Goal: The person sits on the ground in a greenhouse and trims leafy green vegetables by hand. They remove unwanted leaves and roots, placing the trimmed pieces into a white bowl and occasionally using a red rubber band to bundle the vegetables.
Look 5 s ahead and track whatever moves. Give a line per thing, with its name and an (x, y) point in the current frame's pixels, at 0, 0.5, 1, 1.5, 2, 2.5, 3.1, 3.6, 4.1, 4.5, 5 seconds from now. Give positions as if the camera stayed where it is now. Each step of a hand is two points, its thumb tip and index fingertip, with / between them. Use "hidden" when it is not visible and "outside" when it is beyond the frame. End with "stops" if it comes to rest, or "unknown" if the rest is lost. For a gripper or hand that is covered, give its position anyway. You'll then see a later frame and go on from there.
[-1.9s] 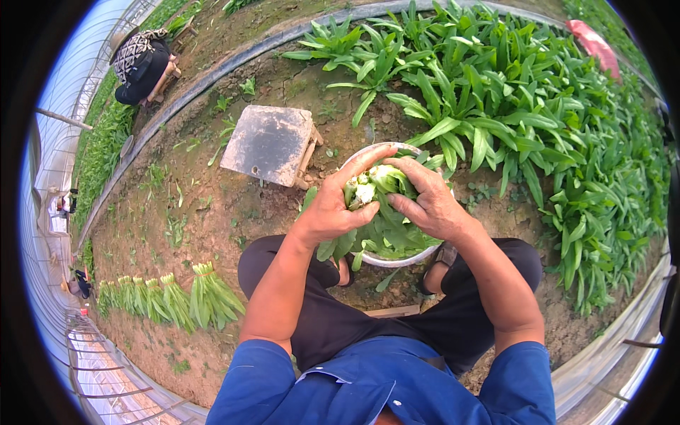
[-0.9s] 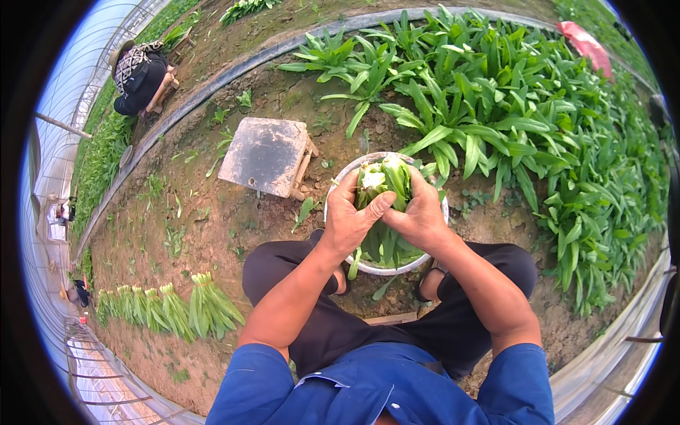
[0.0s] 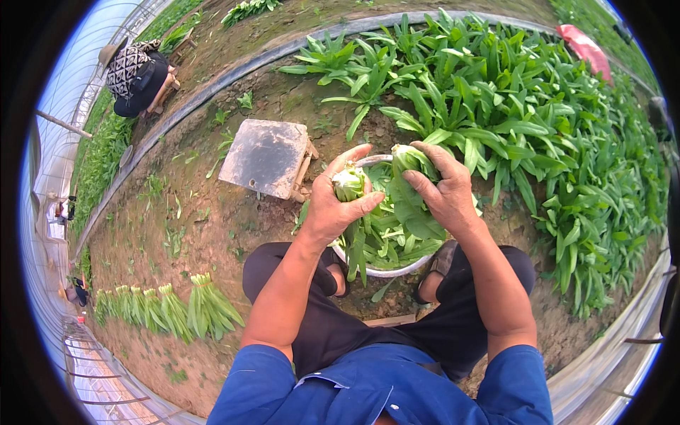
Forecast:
bunch of leafy greens: (353, 200) (380, 208) (369, 202) (380, 233) (334, 197) (292, 208) (308, 210) (323, 206) (364, 214) (365, 214) (339, 222)
lettuce plant with long roots: (452, 135) (452, 135) (452, 135) (452, 135) (452, 135) (452, 135) (448, 137) (445, 139) (418, 158) (394, 169) (358, 181)
left hand: (375, 189)/(367, 152) (390, 195)/(390, 148) (372, 174)/(377, 165) (388, 236)/(400, 180) (348, 197)/(341, 177) (320, 210)/(298, 183) (344, 198)/(313, 180) (353, 212)/(327, 172) (391, 222)/(369, 184) (394, 223)/(376, 189) (371, 225)/(353, 198)
right hand: (406, 173)/(415, 143) (388, 190)/(386, 163) (375, 196)/(387, 159) (369, 253)/(359, 212) (370, 142)/(380, 152) (433, 149)/(434, 146) (449, 149)/(450, 148) (424, 128)/(429, 121) (409, 134)/(402, 137) (391, 119)/(385, 141) (380, 157)/(393, 154)

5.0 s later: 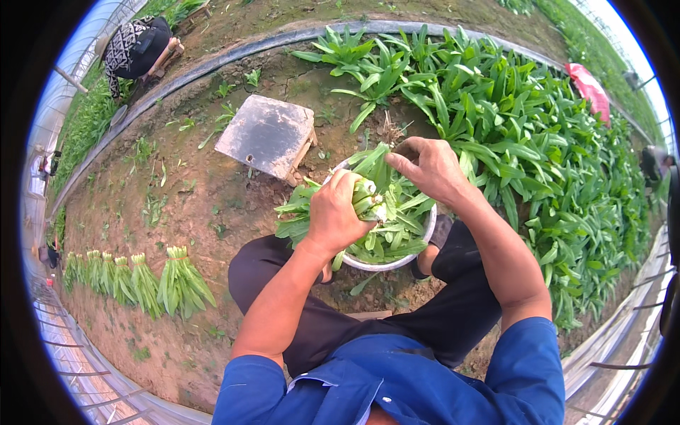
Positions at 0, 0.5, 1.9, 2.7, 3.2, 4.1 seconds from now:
bunch of leafy greens: (345, 205) (337, 209) (333, 217) (351, 217) (351, 219) (371, 207)
lettuce plant with long roots: (372, 168) (376, 175) (395, 228) (391, 204) (394, 216) (386, 198)
left hand: (375, 213)/(364, 183) (370, 217)/(361, 188) (347, 230)/(349, 201) (365, 221)/(366, 198) (362, 224)/(364, 198) (380, 194)/(375, 165)
right hand: (396, 150)/(405, 150) (394, 160)/(403, 166) (409, 136)/(401, 140) (386, 160)/(390, 157) (378, 182)/(366, 164) (377, 168)/(373, 154)

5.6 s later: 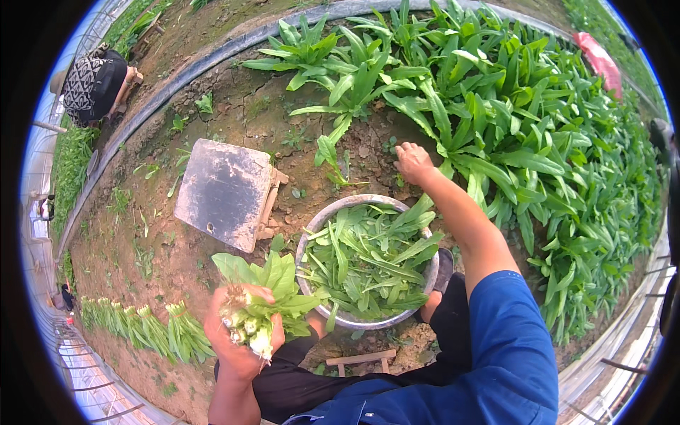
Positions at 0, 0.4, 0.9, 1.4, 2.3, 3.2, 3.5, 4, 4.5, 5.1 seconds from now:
bunch of leafy greens: (258, 308) (266, 284) (276, 306) (322, 317) (294, 320) (317, 321) (311, 330) (303, 340) (317, 337) (332, 360)
broad-leaved lettuce plant: (455, 151) (476, 149) (471, 162) (319, 278) (261, 329) (316, 364) (333, 402) (345, 396) outside outside
left hand: (275, 315)/(255, 293) (283, 307)/(261, 275) (298, 323)/(278, 285) (364, 329)/(338, 296) (338, 315)/(335, 304) (343, 315)/(335, 301) (333, 337)/(325, 301) (325, 346)/(321, 293) (336, 344)/(324, 294) (347, 368)/(330, 291)
right hand: (397, 160)/(403, 152) (446, 163)/(448, 155) (426, 165)/(429, 162) (394, 236)/(390, 210) (374, 250)/(373, 225) (407, 205)/(407, 195) (404, 217)/(407, 192) (367, 287)/(361, 238) (339, 301)/(343, 261) (337, 339)/(319, 311)

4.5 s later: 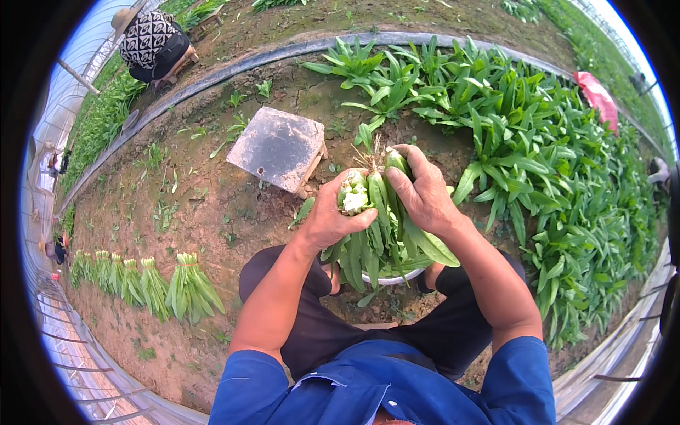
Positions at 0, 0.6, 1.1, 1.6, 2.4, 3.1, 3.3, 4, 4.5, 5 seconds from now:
bunch of leafy greens: (361, 212) (374, 221) (377, 220) (338, 206) (350, 186) (369, 221) (381, 226) (358, 223) (351, 229) (355, 230)
broad-leaved lettuce plant: (406, 202) (400, 217) hidden hidden hidden hidden hidden hidden hidden hidden
leafy lettuce plant: (483, 165) (483, 165) (483, 165) (483, 165) (503, 171) (460, 168) (422, 164) (383, 188) (390, 200) (396, 199)
left hand: (377, 213)/(373, 179) (388, 219)/(380, 171) (376, 220)/(369, 173) (336, 213)/(321, 187) (355, 196)/(335, 178) (385, 240)/(381, 204) (403, 238)/(398, 202) (382, 228)/(377, 199) (368, 232)/(367, 201) (366, 239)/(369, 206)
right hand: (387, 173)/(391, 152) (388, 181)/(375, 173) (379, 173)/(366, 155) (430, 158)/(438, 155) (480, 177)/(482, 173) (454, 176)/(457, 162) (439, 168)/(442, 153) (422, 152)/(426, 151) (402, 163)/(404, 145) (402, 170)/(400, 159)

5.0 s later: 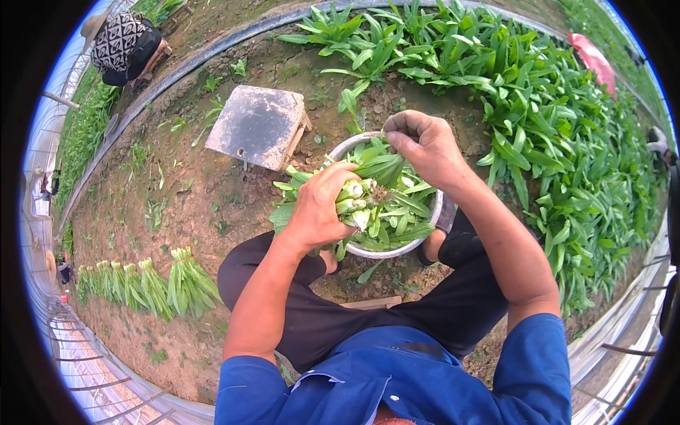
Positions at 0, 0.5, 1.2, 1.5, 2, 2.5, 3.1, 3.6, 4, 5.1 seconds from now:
bunch of leafy greens: (342, 205) (335, 206) (339, 211) (342, 213) (343, 226) (334, 203) (319, 183) (345, 202) (336, 181) (367, 220)
leafy lettuce plant: (380, 167) (370, 165) (384, 181) (373, 167) (389, 179) (363, 158) (331, 122) (386, 172) (388, 143) hidden
left hand: (356, 214)/(355, 177) (352, 214)/(352, 178) (353, 217)/(356, 177) (355, 220)/(357, 172) (349, 239)/(363, 179) (354, 212)/(354, 181) (354, 189)/(345, 168) (362, 209)/(356, 167) (361, 190)/(350, 150) (341, 198)/(339, 150)
right hand: (389, 133)/(386, 121) (400, 163)/(389, 143) (421, 134)/(418, 125) (384, 150)/(392, 136) (387, 144)/(399, 137) (401, 154)/(410, 154) (393, 166)/(399, 119) (374, 138)/(371, 118) (383, 153)/(374, 119) (352, 151)/(360, 139)

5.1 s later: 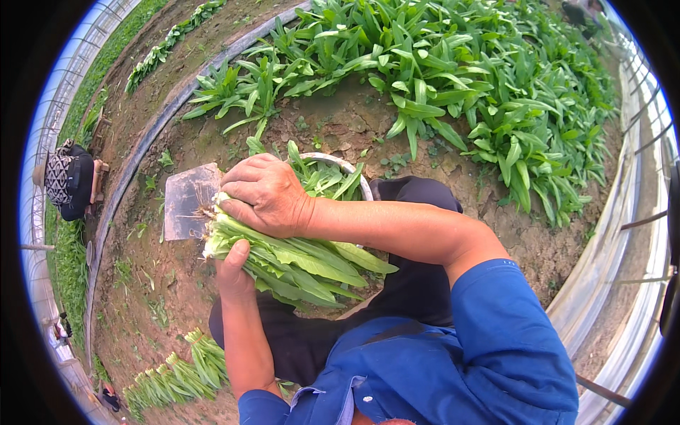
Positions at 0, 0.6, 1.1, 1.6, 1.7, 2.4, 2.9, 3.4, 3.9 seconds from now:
bunch of leafy greens: (271, 250) (238, 232) (237, 215) (247, 212) (254, 212) (276, 211) (279, 241) (263, 249) (260, 243)
small lettuce plant: (409, 101) (409, 101) (414, 83) (377, 104) (358, 112) (263, 169) (280, 204) (255, 202) (261, 195)
left hand: (239, 244)/(234, 205) (224, 230)/(213, 213) (227, 217)/(214, 205) (259, 221)/(243, 192) (264, 219)/(249, 190) (301, 207)/(279, 181) (301, 253)/(279, 219) (265, 249)/(262, 213) (280, 246)/(261, 216)
right hand: (227, 208)/(229, 195) (361, 119)/(362, 115) (398, 104)/(399, 100) (350, 114)/(351, 112) (335, 116)/(337, 112) (280, 143)/(283, 145) (291, 149)/(303, 148) (257, 184)/(256, 180) (280, 173)/(297, 169)

